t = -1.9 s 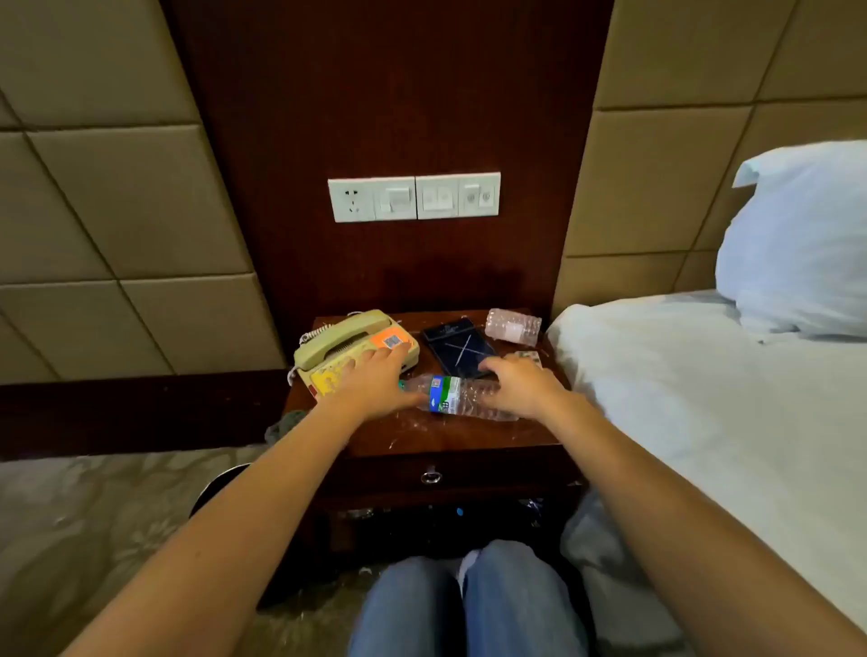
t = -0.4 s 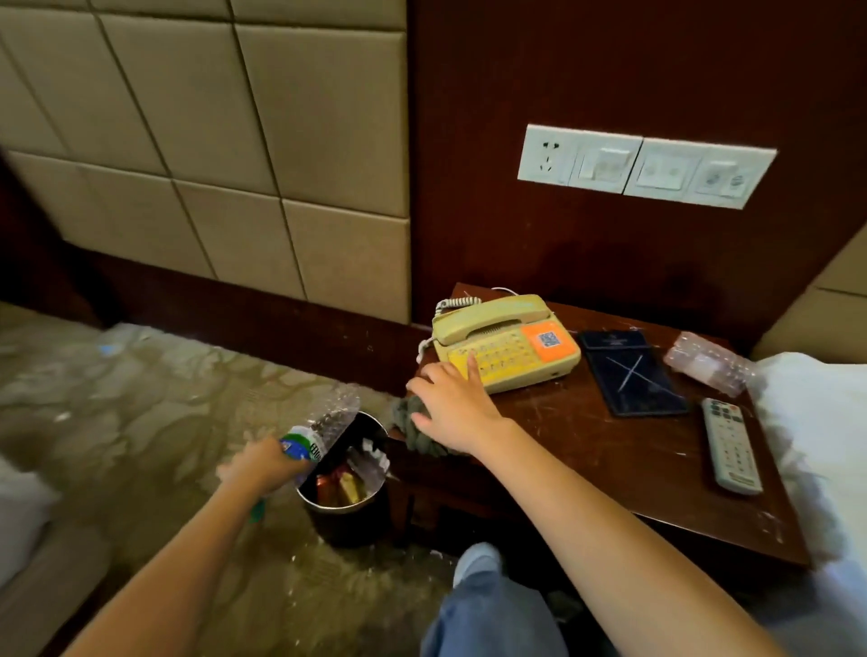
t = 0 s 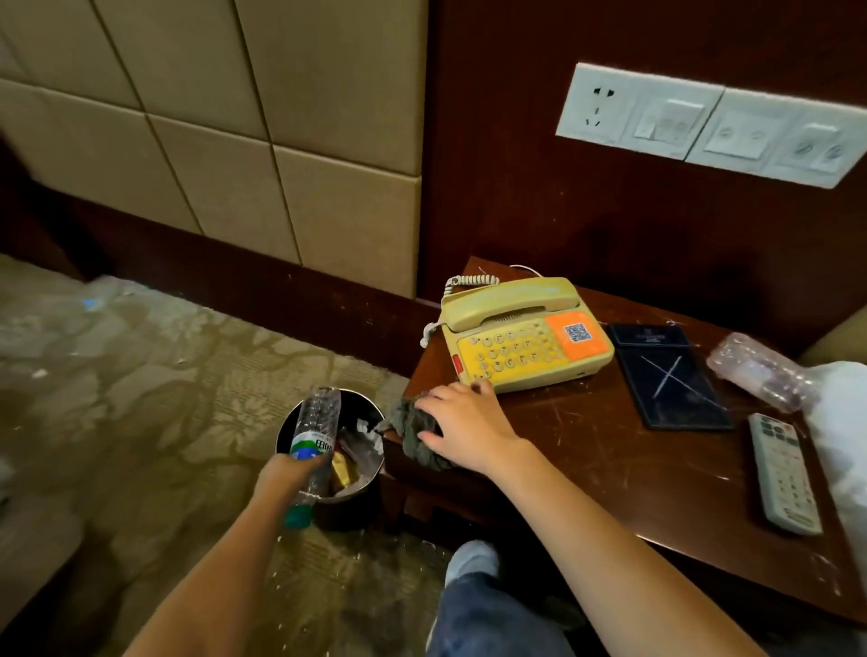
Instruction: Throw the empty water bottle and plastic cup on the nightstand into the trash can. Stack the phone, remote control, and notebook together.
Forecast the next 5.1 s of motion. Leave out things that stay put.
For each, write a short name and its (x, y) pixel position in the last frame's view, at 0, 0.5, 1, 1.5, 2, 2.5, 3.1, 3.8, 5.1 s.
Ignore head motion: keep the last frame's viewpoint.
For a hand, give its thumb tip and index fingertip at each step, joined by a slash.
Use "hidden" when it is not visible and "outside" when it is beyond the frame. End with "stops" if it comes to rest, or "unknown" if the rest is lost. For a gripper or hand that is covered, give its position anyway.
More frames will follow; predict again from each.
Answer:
clear water bottle with blue-green label: (313, 444) (345, 460) stops
clear plastic cup: (761, 373) (761, 373) (761, 373) (758, 369) (757, 346) (635, 312) (315, 379) hidden hidden
left hand: (330, 459)/(305, 479) (323, 442)/(304, 455) (495, 343)/(484, 321) (694, 373)/(690, 333) (694, 371)/(688, 324) (674, 352)/(626, 282) (341, 374)/(300, 368) (325, 388)/(296, 384) (490, 293)/(454, 295)
right hand: (416, 425)/(413, 395) (412, 418)/(410, 398) (575, 375)/(572, 358) (774, 397)/(811, 353) (770, 367)/(804, 328) (634, 310)/(665, 244) (394, 426)/(393, 395) (404, 418)/(389, 390) (538, 354)/(559, 343)

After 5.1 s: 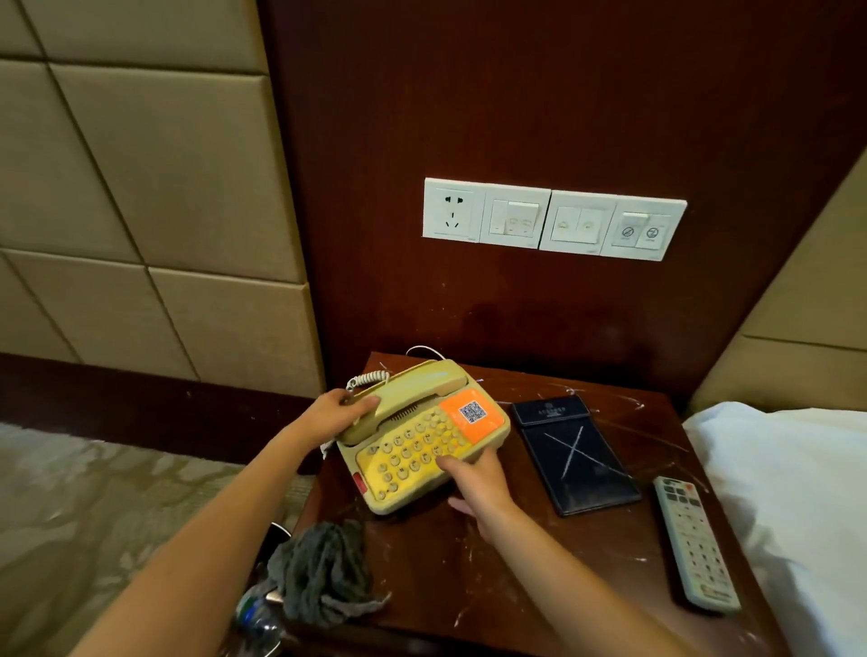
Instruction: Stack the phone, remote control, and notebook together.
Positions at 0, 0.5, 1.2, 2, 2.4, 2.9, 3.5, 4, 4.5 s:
yellow corded telephone: (420, 432) (401, 415) (404, 388) (404, 382) (399, 402) stops
dark blue notebook with X mark: (574, 452) (574, 452) (574, 452) (574, 452) (574, 452) (558, 451) (499, 399) (420, 356) (349, 352)
gray remote control: (695, 542) (695, 542) (695, 542) (695, 542) (695, 542) (695, 542) (694, 566) (519, 434) (431, 371)
left hand: (382, 396)/(351, 399) (327, 400)/(329, 427) (345, 388)/(351, 399) (369, 362)/(345, 354) (518, 423)/(509, 428) (542, 440)/(526, 457) (473, 410)/(468, 405) (384, 374)/(389, 366) (315, 375)/(325, 370)
right hand: (437, 456)/(461, 436) (404, 438)/(449, 392) (425, 446)/(446, 374) (450, 436)/(467, 388) (600, 471)/(614, 443) (593, 504)/(594, 439) (647, 508)/(677, 466) (495, 416)/(529, 401) (418, 359)/(454, 350)

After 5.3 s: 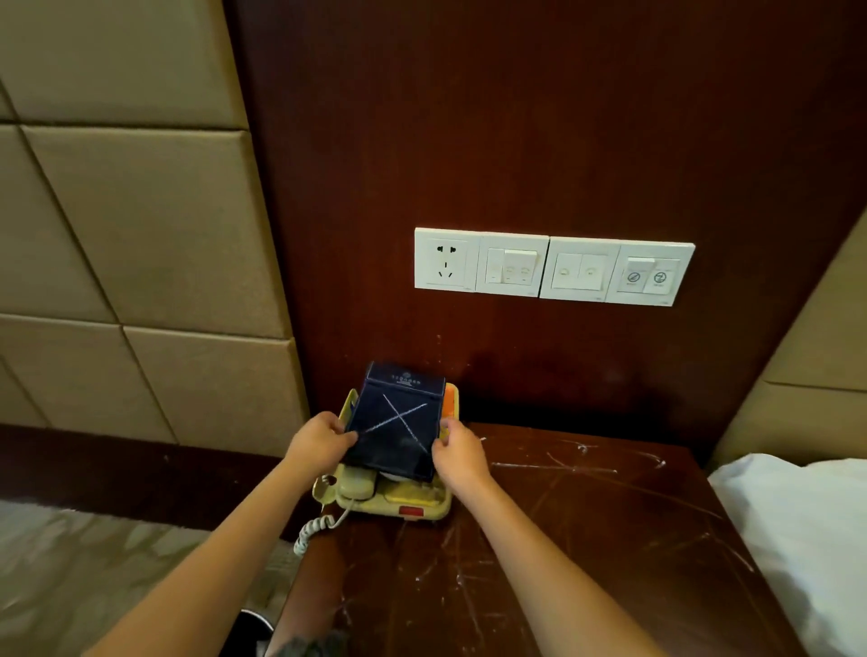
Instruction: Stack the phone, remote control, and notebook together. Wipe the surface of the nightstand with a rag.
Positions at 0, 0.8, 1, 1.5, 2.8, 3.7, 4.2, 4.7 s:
dark gray-green rag: (312, 646) (312, 646) outside outside outside outside outside outside
left hand: (353, 432)/(343, 440) (286, 524)/(286, 528) (284, 629)/(293, 608) outside outside outside outside outside
right hand: (434, 437)/(434, 418) (397, 553)/(400, 526) outside/(363, 652) outside outside outside outside outside

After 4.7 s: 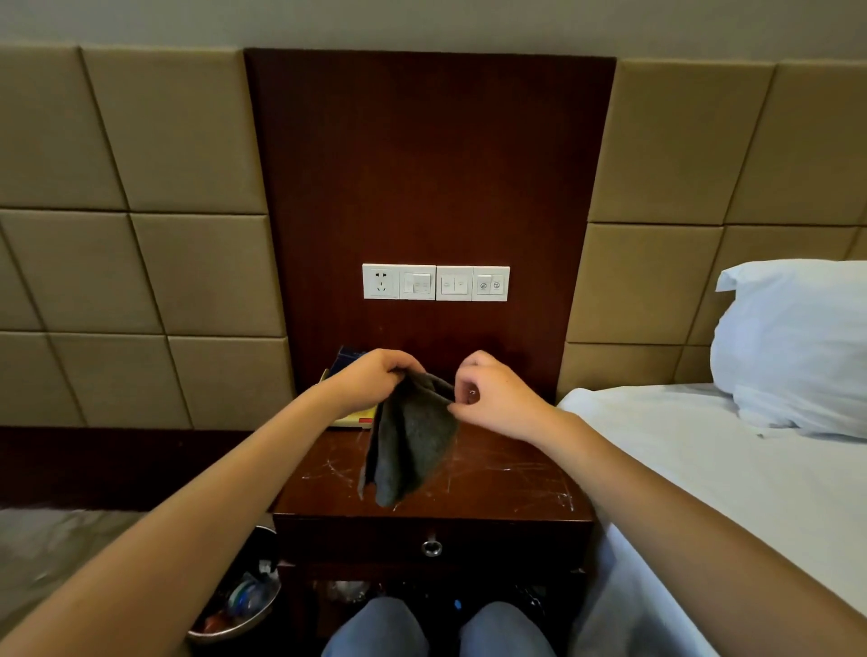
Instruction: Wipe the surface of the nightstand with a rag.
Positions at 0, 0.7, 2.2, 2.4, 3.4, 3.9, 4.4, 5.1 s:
dark gray-green rag: (408, 433) (429, 409) (427, 498) (428, 498) (548, 482) (455, 468) (300, 476) (483, 463)
left hand: (401, 373)/(429, 375) (398, 353)/(416, 366) (398, 456)/(391, 467) (394, 444)/(382, 451) (569, 507)/(564, 473) (472, 486)/(473, 458) (303, 481)/(301, 458) (491, 476)/(483, 450)
right hand: (449, 407)/(458, 405) (457, 334)/(450, 352) (453, 446)/(459, 456) (456, 445)/(462, 443) (573, 503)/(573, 479) (474, 487)/(479, 463) (302, 485)/(305, 460) (494, 480)/(493, 458)

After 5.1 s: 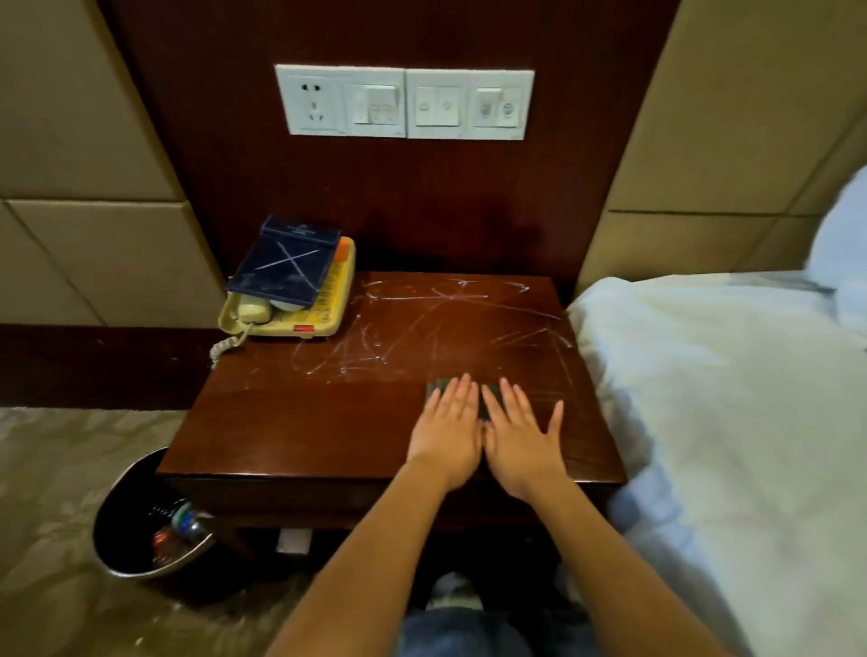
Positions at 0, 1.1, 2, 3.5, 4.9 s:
dark gray-green rag: (469, 400) (195, 399) (538, 423) (533, 286) (555, 375)
left hand: (480, 412)/(471, 372) (188, 423)/(208, 377) (537, 437)/(530, 392) (532, 300)/(526, 280) (557, 399)/(551, 365)
right hand: (483, 417)/(484, 383) (206, 417)/(216, 379) (549, 451)/(539, 402) (535, 300)/(538, 282) (557, 400)/(563, 369)

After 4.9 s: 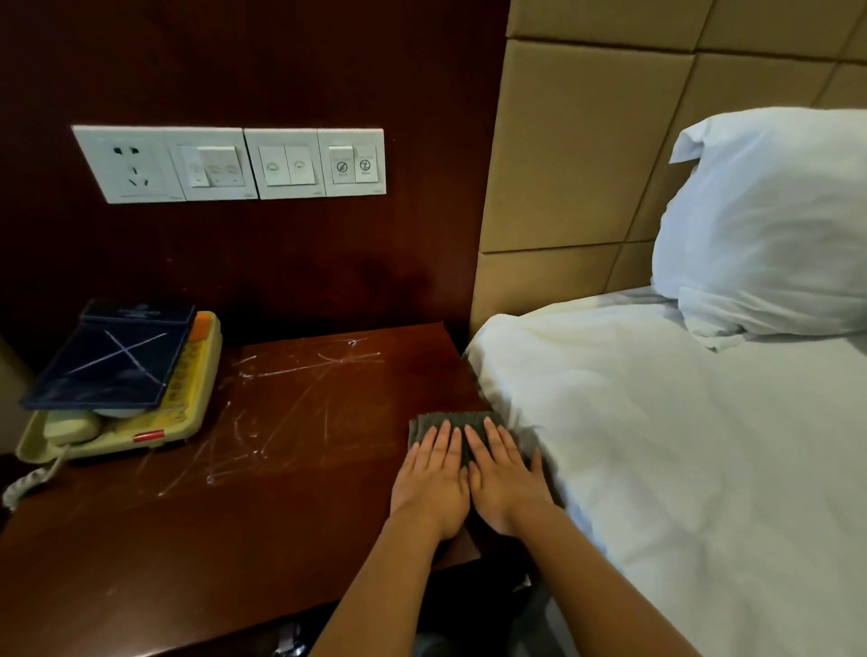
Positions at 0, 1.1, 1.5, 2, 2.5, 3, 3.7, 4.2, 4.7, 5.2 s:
dark gray-green rag: (458, 433) (396, 385) (374, 483) (357, 435) (347, 335) (334, 367) (303, 523) (289, 406) (289, 345) (287, 416)
left hand: (466, 458)/(455, 419) (400, 405)/(391, 377) (380, 518)/(368, 470) (362, 462)/(352, 424) (348, 348)/(341, 328) (336, 386)/(329, 361) (310, 561)/(299, 508) (294, 429)/(285, 397) (292, 350)/(283, 331) (292, 440)/(281, 408)
right hand: (466, 458)/(468, 421) (404, 404)/(408, 375) (382, 516)/(387, 465) (364, 462)/(365, 422) (353, 349)/(355, 328) (342, 386)/(345, 360) (312, 562)/(317, 504) (296, 430)/(300, 397) (299, 348)/(298, 329) (296, 441)/(298, 406)

